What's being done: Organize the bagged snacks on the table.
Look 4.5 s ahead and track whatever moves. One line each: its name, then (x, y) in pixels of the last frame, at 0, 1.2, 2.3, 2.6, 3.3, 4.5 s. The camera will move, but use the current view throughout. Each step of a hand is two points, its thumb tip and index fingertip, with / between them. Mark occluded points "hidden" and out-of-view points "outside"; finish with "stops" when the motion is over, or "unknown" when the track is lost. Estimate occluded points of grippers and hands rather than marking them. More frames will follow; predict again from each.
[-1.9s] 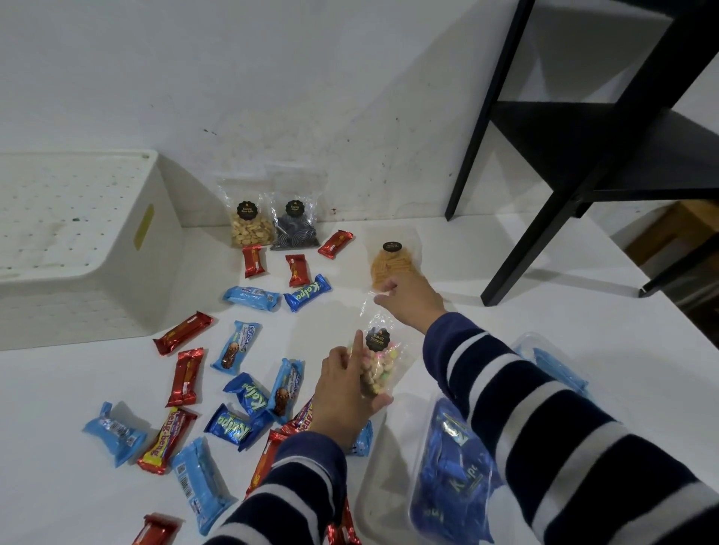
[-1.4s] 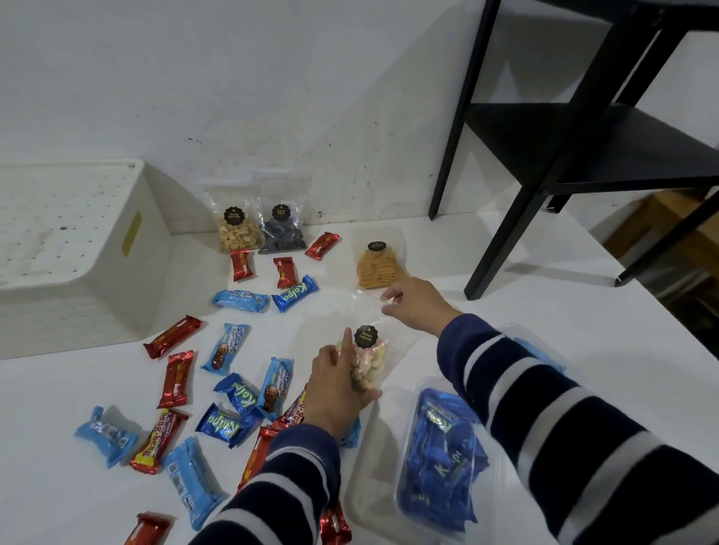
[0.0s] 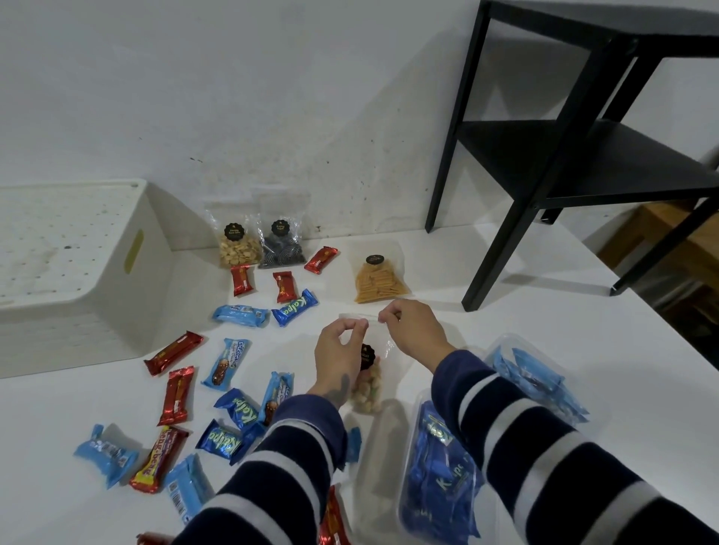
clear bag of pastel candies: (366, 376) (321, 223) (320, 235) stops
clear bag of orange crackers: (377, 279) (377, 279) (375, 318) (371, 346) (365, 375) (369, 376)
left hand: (364, 320)/(367, 324) (364, 363)/(319, 316) (365, 347)/(321, 312) (371, 344)/(331, 285) (362, 377)/(335, 303) (366, 360)/(345, 308)
right hand: (385, 314)/(378, 324) (343, 222)/(332, 192) (378, 271)/(366, 263) (377, 294)/(368, 282) (407, 302)/(394, 303) (374, 301)/(371, 302)

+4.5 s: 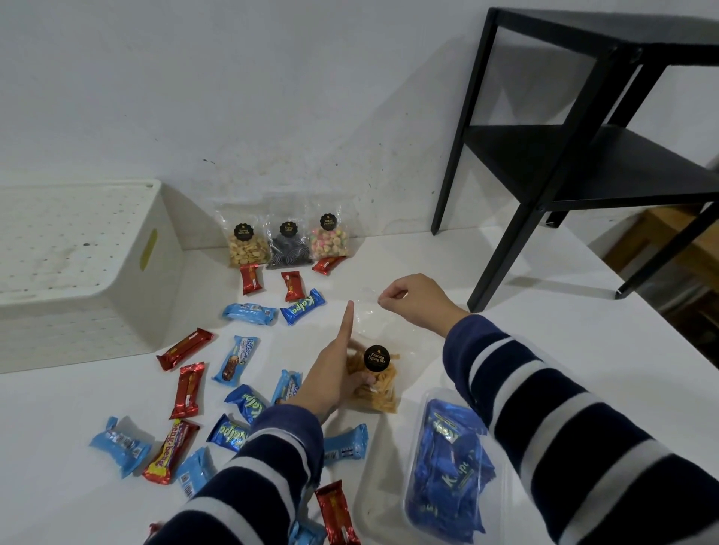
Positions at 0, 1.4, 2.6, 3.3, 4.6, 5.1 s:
clear bag of orange crackers: (376, 374) (374, 368) (374, 357) (376, 326) (367, 238) (368, 238)
left hand: (374, 357)/(353, 307) (372, 364)/(348, 297) (369, 297)/(373, 304) (358, 322)/(338, 295) (336, 279)/(327, 257) (330, 319)/(324, 301)
right hand: (382, 300)/(379, 301) (403, 299)/(386, 303) (387, 291)/(377, 299) (387, 321)/(382, 288) (379, 250)/(370, 223) (364, 314)/(367, 284)

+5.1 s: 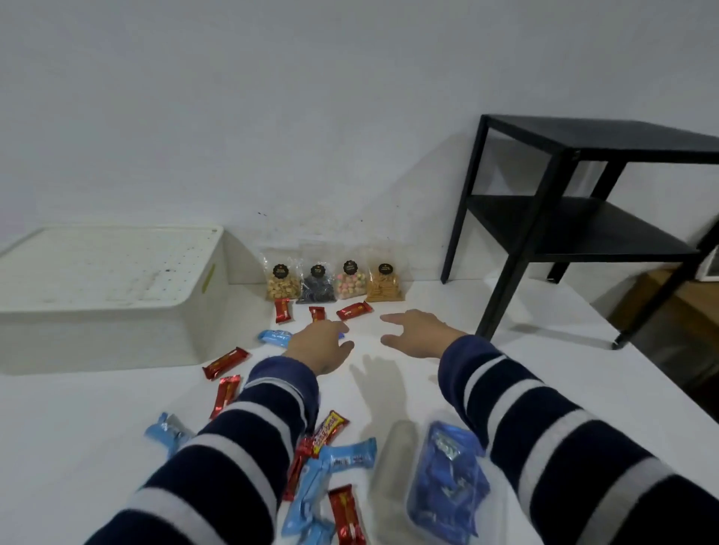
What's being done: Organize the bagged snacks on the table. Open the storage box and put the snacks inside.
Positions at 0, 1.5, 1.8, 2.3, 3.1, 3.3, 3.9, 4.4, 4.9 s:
white perforated box lid: (107, 264) (103, 270) (120, 277) (78, 259) outside outside outside stops
left hand: (351, 339)/(347, 326) (9, 282)/(2, 262) (35, 268)/(21, 252) outside outside outside outside (17, 403)/(57, 377) (244, 324)/(252, 309)
right hand: (379, 336)/(382, 314) (140, 279)/(171, 261) (146, 257)/(192, 243) (103, 233)/(164, 211) outside/(70, 417) (2, 482)/(92, 431) (25, 480)/(95, 436) (91, 447)/(154, 410) (274, 339)/(296, 319)

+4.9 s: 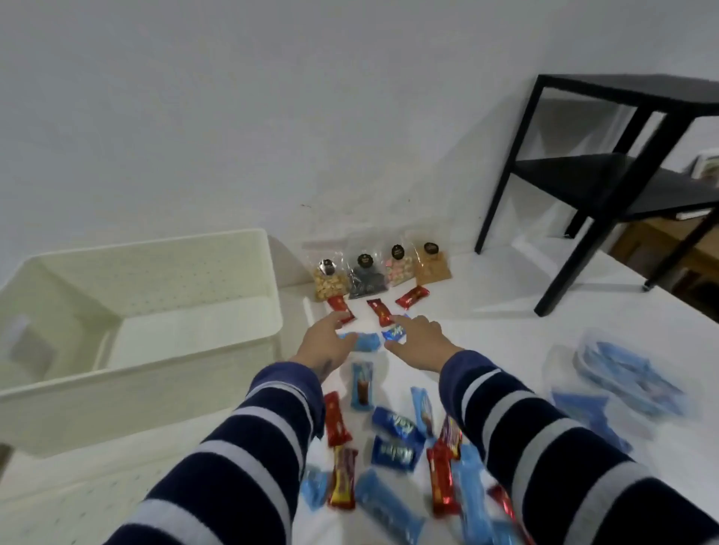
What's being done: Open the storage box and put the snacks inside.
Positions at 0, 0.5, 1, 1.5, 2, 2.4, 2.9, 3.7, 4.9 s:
clear bag of pastel candies: (398, 265) (398, 265) (398, 265) (398, 265) (398, 265) (398, 265) (398, 265) (398, 265) (372, 237)
clear bag of orange crackers: (431, 263) (431, 263) (431, 263) (431, 263) (431, 263) (431, 263) (431, 263) (431, 263) (420, 233)
clear bag of nuts: (329, 280) (332, 277) (321, 269) (271, 216) (133, 311) (114, 311) (112, 319) (105, 320) (105, 320)
clear bag of dark cookies: (366, 275) (364, 276) (357, 269) (334, 210) (213, 285) (181, 308) (171, 312) (156, 310) (156, 310)
left hand: (355, 332)/(348, 313) (334, 276)/(315, 254) (313, 274)/(307, 236) (262, 223)/(240, 172) (112, 319)/(96, 264) (80, 318)/(82, 268) (84, 323)/(86, 284) (361, 261)/(361, 248) (350, 247)/(346, 206)
right hand: (386, 341)/(392, 315) (378, 273)/(374, 249) (376, 259)/(369, 235) (360, 196)/(348, 165) (228, 264)/(210, 235) (190, 293)/(184, 270) (180, 292)/(177, 274) (395, 258)/(388, 254) (433, 223)/(425, 196)

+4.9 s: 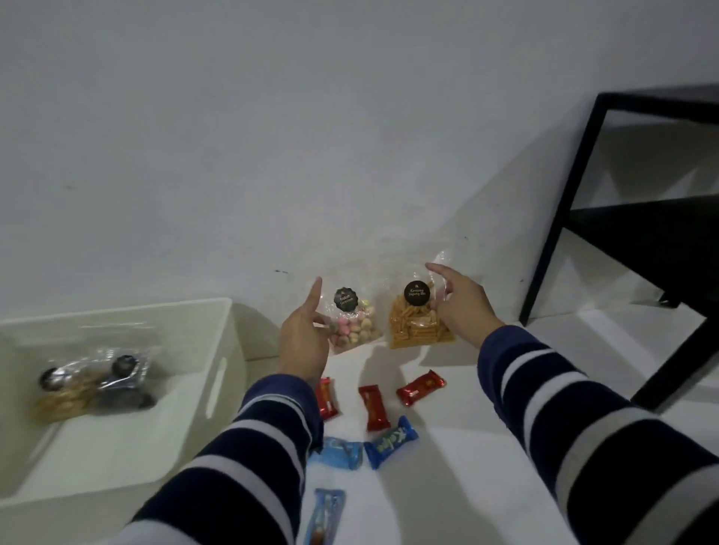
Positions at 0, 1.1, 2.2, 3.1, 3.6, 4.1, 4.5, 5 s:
clear bag of pastel candies: (351, 318) (150, 372) stops
clear bag of orange crackers: (418, 314) (175, 370) (190, 367) stops
left hand: (321, 330)/(317, 277) (116, 380)/(128, 327) (229, 430)/(247, 393) outside outside/(593, 540) outside outside/(611, 540) outside/(578, 516)
right hand: (437, 301)/(427, 262) (187, 351)/(197, 322) (296, 451)/(307, 421) outside outside outside outside outside

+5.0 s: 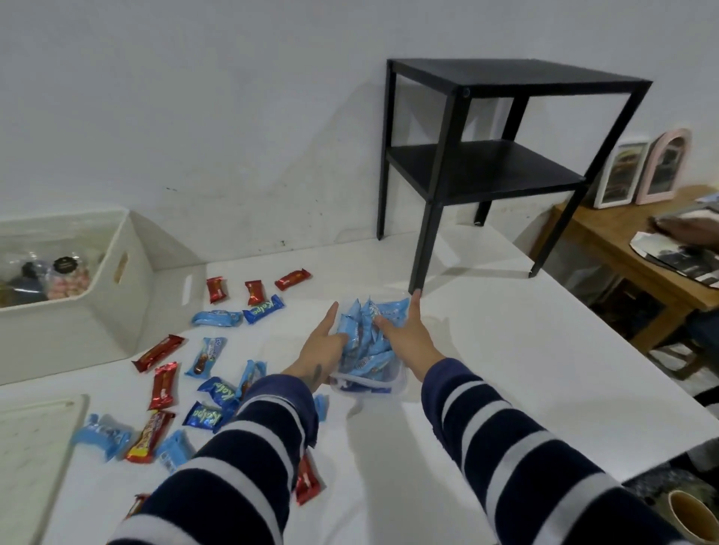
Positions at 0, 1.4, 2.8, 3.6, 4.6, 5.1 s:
clear container of light blue snacks: (370, 335) (40, 291) (75, 285) stops
clear container of dark blue snacks: (365, 382) (56, 325) hidden hidden hidden hidden
handful of red, yellow and blue snack bars: hidden hidden hidden (141, 438) (158, 419) (143, 455)
handful of light blue and red snack bars: hidden hidden hidden (257, 455) (238, 405) (251, 425)
left hand: (345, 332)/(335, 299) (31, 304)/(41, 300) (104, 281)/(121, 262) (173, 498)/(150, 453) (181, 438)/(183, 411) (153, 477)/(157, 453)
right hand: (374, 313)/(418, 286) (47, 305)/(76, 287) (149, 310)/(165, 295) (224, 505)/(246, 428) (218, 420)/(231, 396) (248, 459)/(235, 428)

